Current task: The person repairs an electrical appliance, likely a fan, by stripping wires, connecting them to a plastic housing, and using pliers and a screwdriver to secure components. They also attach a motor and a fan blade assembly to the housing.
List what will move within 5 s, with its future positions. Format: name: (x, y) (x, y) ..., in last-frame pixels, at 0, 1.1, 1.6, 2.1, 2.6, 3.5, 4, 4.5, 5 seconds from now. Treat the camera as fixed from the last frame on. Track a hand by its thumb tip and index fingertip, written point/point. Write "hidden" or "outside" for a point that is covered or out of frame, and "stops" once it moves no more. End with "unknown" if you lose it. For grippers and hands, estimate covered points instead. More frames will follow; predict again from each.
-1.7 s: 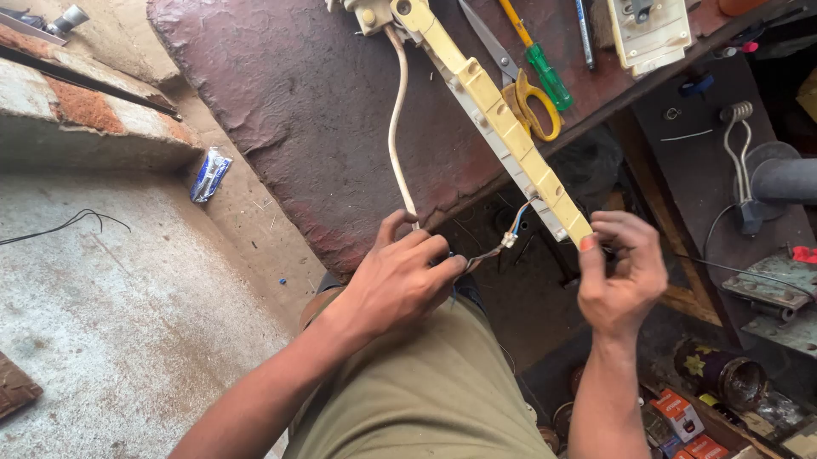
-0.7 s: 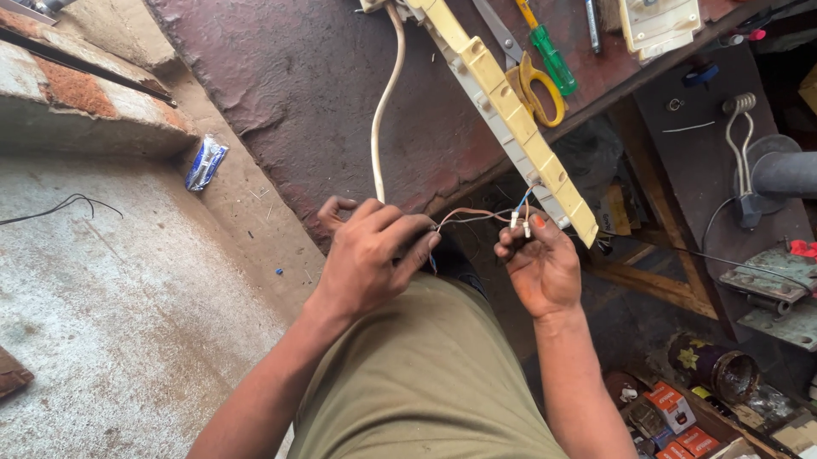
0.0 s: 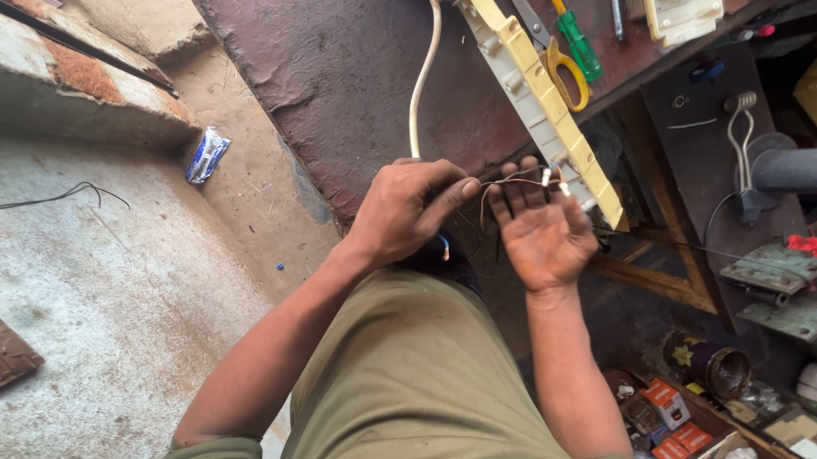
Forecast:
cream plastic fan housing with motor: (539, 102) (539, 102) (539, 102) (539, 102) (539, 102) (561, 115) (579, 142) (618, 144) (650, 120)
thick cream power cable: (419, 87) (415, 83) (407, 88) (418, 90) (432, 100) stops
thin wires with white connectors: (546, 180) (529, 198) (531, 197) (545, 201) (551, 194) (543, 186) (574, 199) hidden hidden
left hand: (476, 185)/(466, 180) (420, 165)/(441, 169) (439, 226)/(433, 200) (450, 228)/(451, 207) (553, 208)/(543, 182) (530, 181)/(530, 165) (607, 219)/(611, 152) (660, 178)/(624, 165) (714, 140)/(660, 121)
right hand: (568, 201)/(549, 168) (486, 236)/(476, 228) (510, 241)/(551, 213) (550, 198)/(546, 174) (559, 200)/(558, 189) (645, 208)/(659, 157) (642, 222)/(684, 182) (634, 203)/(662, 191) (676, 178)/(694, 159)

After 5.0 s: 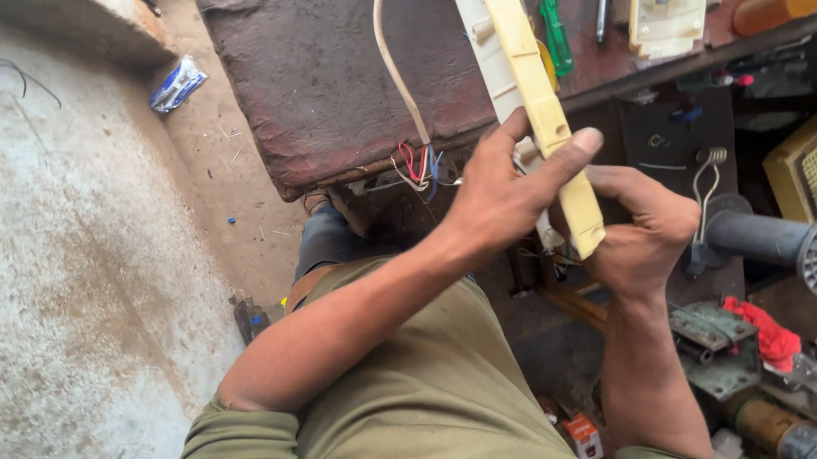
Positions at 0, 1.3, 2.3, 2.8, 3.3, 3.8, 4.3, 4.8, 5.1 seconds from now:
cream plastic fan housing with motor: (530, 102) (530, 61) (545, 27) (575, 2) (603, 5) (544, 92) (533, 137) (522, 159) (500, 149)
metal pliers: hidden hidden outside outside (775, 64) (524, 317) (519, 285) (503, 305) (505, 300)
left hand: (587, 146)/(561, 129) (543, 94)/(549, 105) (543, 79)/(547, 100) (590, 53)/(574, 83) outside/(617, 63) (594, 104)/(578, 101) (579, 145)/(562, 146) (566, 197)/(552, 182) (558, 202)/(554, 186)
right hand: (558, 185)/(578, 171) (541, 62)/(556, 47) outside outside (745, 160)/(737, 139) outside/(479, 385) (448, 444)/(455, 325) (435, 415)/(440, 341) (456, 399)/(451, 339)

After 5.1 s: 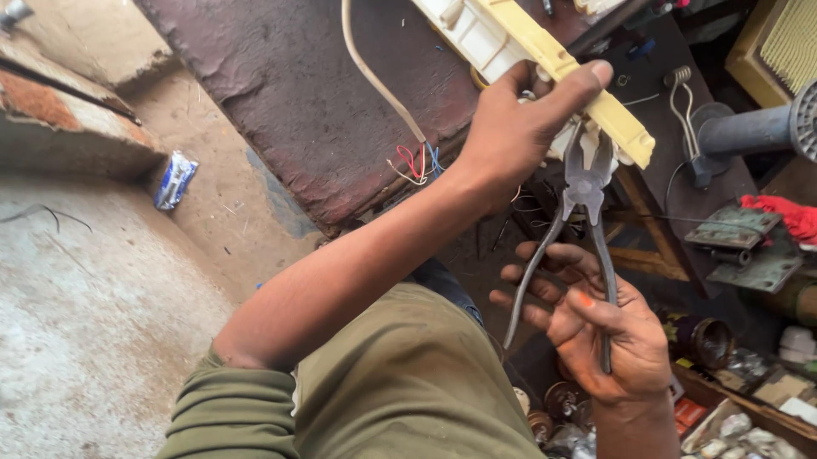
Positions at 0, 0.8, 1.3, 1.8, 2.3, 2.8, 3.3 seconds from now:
cream plastic fan housing with motor: (530, 57) (524, 64) (488, 77) (544, 23) (543, 56) (534, 68) (482, 64)
metal pliers: (583, 191) (573, 200) (563, 227) (592, 151) (579, 221) (572, 225) (532, 232)
left hand: (596, 76)/(575, 83) (592, 92)/(578, 102) (544, 99)/(542, 115) (597, 19)/(583, 41) (588, 46)/(573, 72) (546, 54)/(562, 59) (498, 108)/(510, 100)
right hand: (585, 290)/(551, 251) (542, 314)/(545, 294) (589, 331)/(587, 323) (570, 273)/(552, 224) (613, 328)/(601, 314) (593, 338)/(551, 290) (595, 324)/(546, 309)

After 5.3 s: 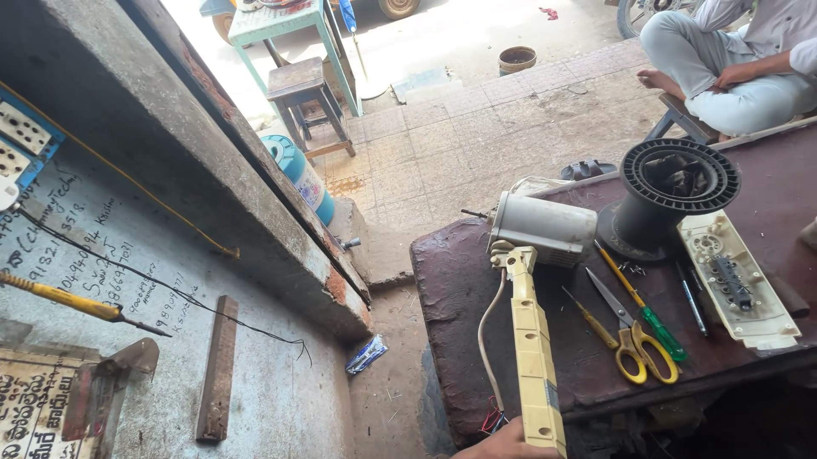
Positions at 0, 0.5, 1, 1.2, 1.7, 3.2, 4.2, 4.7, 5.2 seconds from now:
cream plastic fan housing with motor: (532, 351) (527, 354) (507, 364) (515, 362) (544, 366) (626, 400) (649, 415) (592, 392) (584, 392)
metal pliers: hidden hidden outside outside outside (545, 354) stops
left hand: (551, 454)/(556, 422) (535, 453)/(535, 419) outside/(518, 432) outside/(530, 438) (552, 438)/(554, 416) (663, 442)/(668, 434) (638, 442)/(614, 397) (565, 352)/(595, 330) (497, 274)/(518, 201)

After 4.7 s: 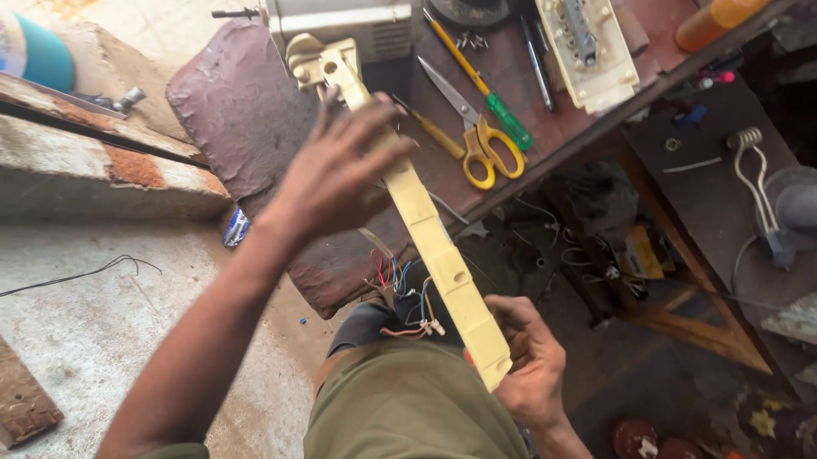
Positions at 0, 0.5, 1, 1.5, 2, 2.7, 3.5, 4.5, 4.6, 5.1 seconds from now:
cream plastic fan housing with motor: (419, 217) (412, 218) (415, 204) (412, 177) (427, 176) (409, 204) (408, 204) (418, 192) (417, 196) (416, 199)
thin wires with white connectors: (431, 326) (431, 326) (431, 326) (431, 326) (431, 326) (431, 326) (431, 326) (417, 219) (415, 220) (421, 215)
left hand: (382, 182)/(407, 145) (293, 98)/outside (294, 87)/outside (197, 40)/outside (254, 27)/outside (422, 215)/(402, 194) (432, 245)/(419, 218) (444, 231)/(407, 199) (441, 227)/(409, 198) (438, 230)/(435, 219)
right hand: (467, 354)/(489, 300) (452, 320)/(469, 269) (467, 295)/(487, 265) (515, 249)/(508, 240) (505, 277)/(483, 247) (457, 176)/(439, 170) (475, 119)/(478, 104) (421, 225)/(413, 198) (420, 221)/(414, 183) (528, 129)/(535, 117)

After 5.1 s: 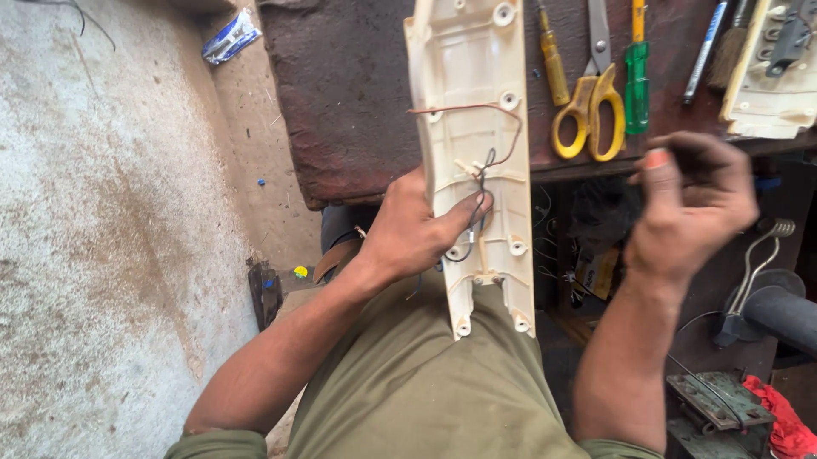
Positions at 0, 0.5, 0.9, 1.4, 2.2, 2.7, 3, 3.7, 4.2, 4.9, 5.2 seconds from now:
cream plastic fan housing with motor: (475, 147) (460, 135) (469, 135) (479, 151) (475, 148) (479, 153) (456, 169) (460, 182) (459, 181) (455, 178) (462, 160)
thin wires with white connectors: (477, 173) (469, 170) (475, 169) (488, 162) (480, 166) (489, 159) (518, 255) stops
small yellow screwdriver: (553, 61) (553, 61) (553, 61) (553, 61) (561, 38) (560, 331) (504, 346) (473, 343) (475, 338) (467, 311) (467, 308)
green-handled screwdriver: (637, 61) (637, 61) (641, 64) (640, 57) (625, 88) stops
left hand: (480, 199)/(479, 183) (482, 200)/(480, 194) (486, 204)/(483, 197) (487, 193)/(482, 180) (488, 195)/(481, 177) (475, 189)/(467, 170) (445, 243)/(466, 225) (434, 242)/(433, 238) (431, 239)/(433, 235) (422, 228)/(433, 206) (415, 224)/(431, 204)
right hand: (651, 146)/(671, 137) (610, 93)/(641, 61) (624, 108)/(666, 74) (626, 102)/(660, 69) (556, 64)/(575, 25) (567, 357)/(563, 306) (494, 352)/(505, 317) (463, 355)/(480, 328) (471, 353)/(482, 321) (455, 348)/(477, 318) (460, 346)/(474, 303)

